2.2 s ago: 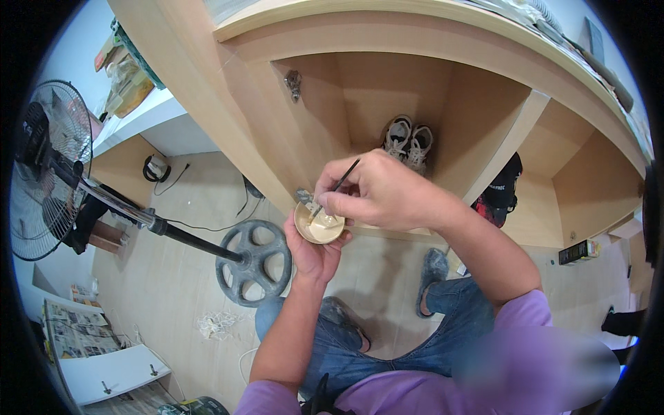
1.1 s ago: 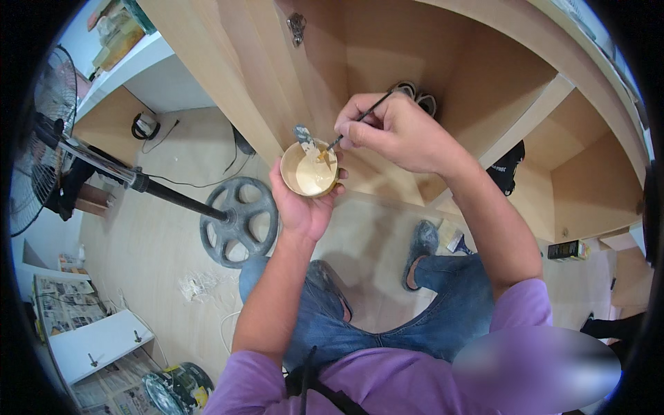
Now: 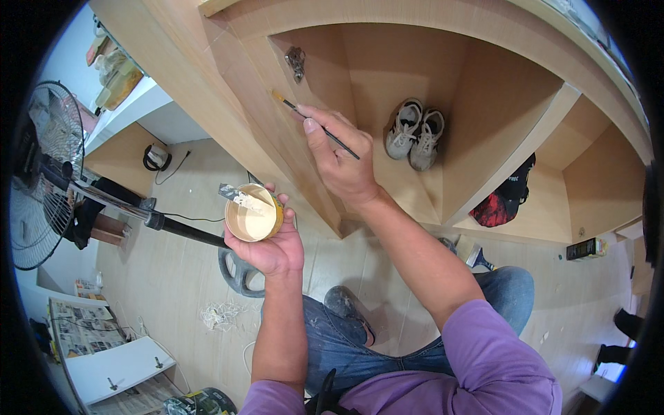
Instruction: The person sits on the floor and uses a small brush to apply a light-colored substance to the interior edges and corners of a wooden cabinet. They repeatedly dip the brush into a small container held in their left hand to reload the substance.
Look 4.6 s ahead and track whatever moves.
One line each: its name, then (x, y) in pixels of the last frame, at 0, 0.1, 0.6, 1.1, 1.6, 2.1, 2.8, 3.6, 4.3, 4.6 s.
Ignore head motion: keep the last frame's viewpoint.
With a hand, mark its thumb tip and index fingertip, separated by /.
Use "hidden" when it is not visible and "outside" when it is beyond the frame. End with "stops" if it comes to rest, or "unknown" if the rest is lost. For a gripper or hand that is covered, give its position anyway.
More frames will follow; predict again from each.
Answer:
small yellow cup of cream paint: (254, 214) (254, 214) (253, 212) (254, 211) (254, 212) (251, 213) (253, 212) (302, 210) (296, 208) (294, 208)
thin black-handled paintbrush: (316, 126) (314, 129) (314, 129) (314, 121) (317, 127) (319, 145) (326, 156) (342, 178) (346, 169) (346, 168)
right hand: (311, 125)/(304, 111) (311, 131)/(305, 118) (310, 132)/(303, 119) (307, 119)/(301, 109) (308, 124)/(301, 110) (315, 145)/(309, 134) (322, 154)/(316, 143) (336, 187)/(331, 186) (339, 174)/(335, 174) (341, 171)/(335, 171)

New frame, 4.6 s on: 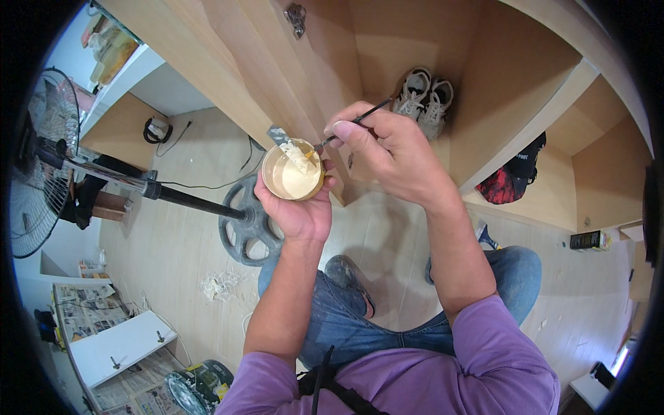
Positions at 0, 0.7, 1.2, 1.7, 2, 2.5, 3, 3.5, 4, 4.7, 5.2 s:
small yellow cup of cream paint: (293, 170) (274, 170) (254, 175) (248, 178) (248, 178) (248, 177) (248, 178) (246, 178) (245, 178) (243, 179) (239, 183)
thin black-handled paintbrush: (349, 126) (358, 148) (358, 101) (336, 116) (333, 125) (323, 91) (332, 117) (333, 127) (331, 119) (326, 112) (340, 148)
left hand: (263, 171)/(299, 142) (247, 176)/(274, 141) (226, 184)/(251, 147) (225, 183)/(248, 149) (225, 183)/(247, 149) (226, 183)/(247, 149) (226, 184)/(246, 150) (222, 184)/(245, 150) (221, 185)/(245, 150) (219, 184)/(242, 149) (210, 189)/(236, 153)
right hand: (342, 128)/(336, 129) (362, 151)/(347, 150) (357, 103)/(354, 96) (332, 121)/(335, 113) (331, 131)/(334, 123) (316, 95)/(320, 86) (329, 119)/(331, 114) (333, 131)/(335, 127) (329, 122)/(330, 117) (324, 117)/(327, 110) (335, 144)/(331, 143)

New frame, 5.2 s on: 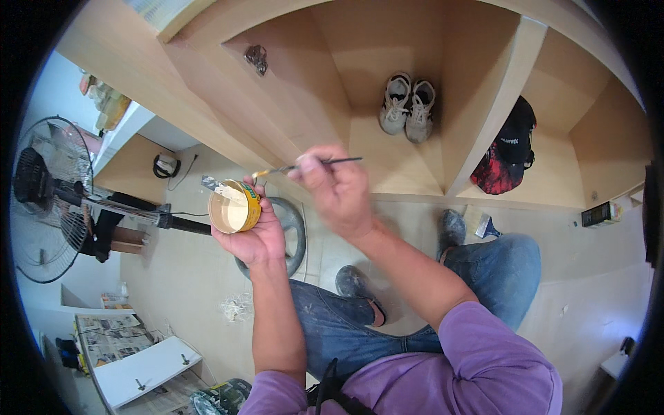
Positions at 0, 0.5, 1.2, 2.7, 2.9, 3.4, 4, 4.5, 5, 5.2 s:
small yellow cup of cream paint: (234, 207) (225, 284) (235, 268) (284, 220) (283, 220) (278, 221) (233, 239) stops
thin black-handled paintbrush: (308, 166) (233, 301) (244, 235) (304, 194) (304, 197) (318, 174) (335, 160) (319, 166) (322, 175) (318, 169)
left hand: (210, 215)/(228, 182) (193, 275)/(208, 250) (211, 259)/(226, 231) (248, 225)/(278, 194) (247, 226)/(276, 195) (247, 225)/(279, 195) (209, 246)/(227, 211) stops
right hand: (302, 163)/(300, 163) (223, 314)/(215, 294) (242, 248)/(238, 235) (298, 206)/(303, 198) (302, 208)/(302, 200) (314, 182)/(310, 180) (336, 163)/(329, 153) (319, 171)/(314, 158) (323, 178)/(318, 166) (318, 174)/(313, 159)

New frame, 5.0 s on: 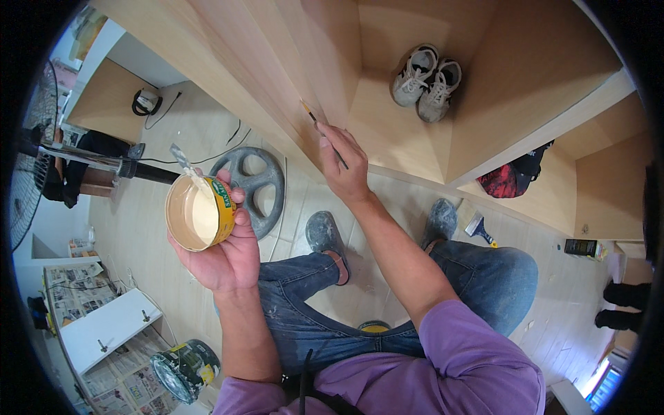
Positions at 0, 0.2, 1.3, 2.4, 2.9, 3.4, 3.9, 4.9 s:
thin black-handled paintbrush: (325, 136) (323, 128) (328, 123) (325, 111) (323, 109) (326, 113) (313, 84) (342, 108)
right hand: (325, 140)/(322, 124) (321, 134)/(319, 115) (329, 126)/(325, 113) (326, 111)/(320, 98) (323, 109)/(317, 97) (325, 111)/(319, 101) (313, 80)/(308, 68) (339, 100)/(331, 94)

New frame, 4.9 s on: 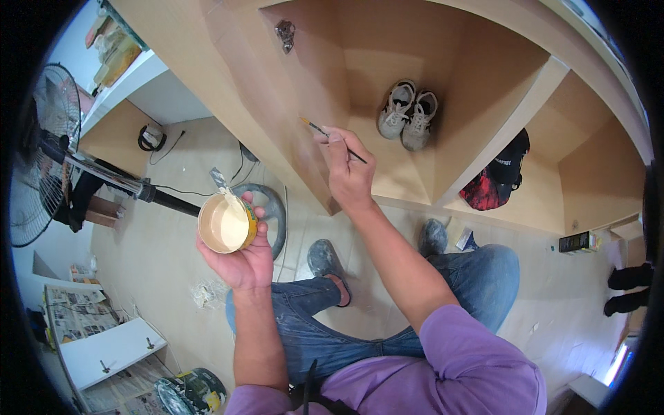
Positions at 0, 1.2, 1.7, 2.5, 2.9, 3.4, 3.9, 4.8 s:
small yellow cup of cream paint: (227, 223) (319, 212) (305, 207) (285, 205) (279, 204) (267, 209) (254, 215) (250, 216)
thin black-handled paintbrush: (334, 141) (354, 193) (366, 177) (358, 176) (364, 174) (340, 86) (267, 39) (260, 31)
left hand: (199, 226)/(226, 193) (285, 204)/(327, 188) (272, 202)/(312, 180) (256, 205)/(291, 177) (250, 205)/(281, 175) (237, 211)/(266, 181) (224, 218)/(253, 188) (222, 219)/(247, 187)
right hand: (332, 135)/(325, 130) (337, 190)/(349, 193) (348, 175)/(357, 176) (341, 167)/(343, 183) (351, 168)/(347, 173) (340, 87)/(327, 70) (267, 43)/(262, 24) (255, 28)/(250, 17)

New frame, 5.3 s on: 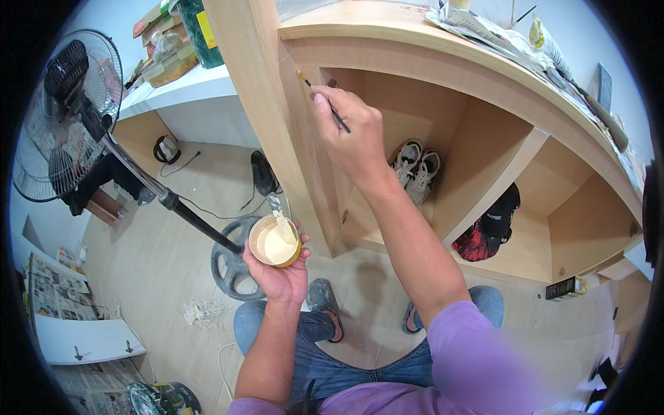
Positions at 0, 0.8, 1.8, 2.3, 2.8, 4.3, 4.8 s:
small yellow cup of cream paint: (275, 241) (275, 240) (276, 240) (275, 241) (275, 239) (314, 240) (311, 238)
thin black-handled paintbrush: (325, 102) (329, 110) (332, 127) (330, 121) (341, 208) (348, 215) (364, 199)
left hand: (249, 239)/(279, 217) (248, 238)/(279, 218) (250, 238)/(279, 216) (248, 238)/(278, 218) (246, 241)/(273, 216) (283, 232)/(321, 216) (283, 234)/(318, 214)
right hand: (321, 99)/(319, 88) (324, 109)/(322, 96) (330, 122)/(326, 120) (328, 119)/(325, 113) (327, 213)/(319, 207) (340, 222)/(342, 218) (351, 206)/(352, 200)

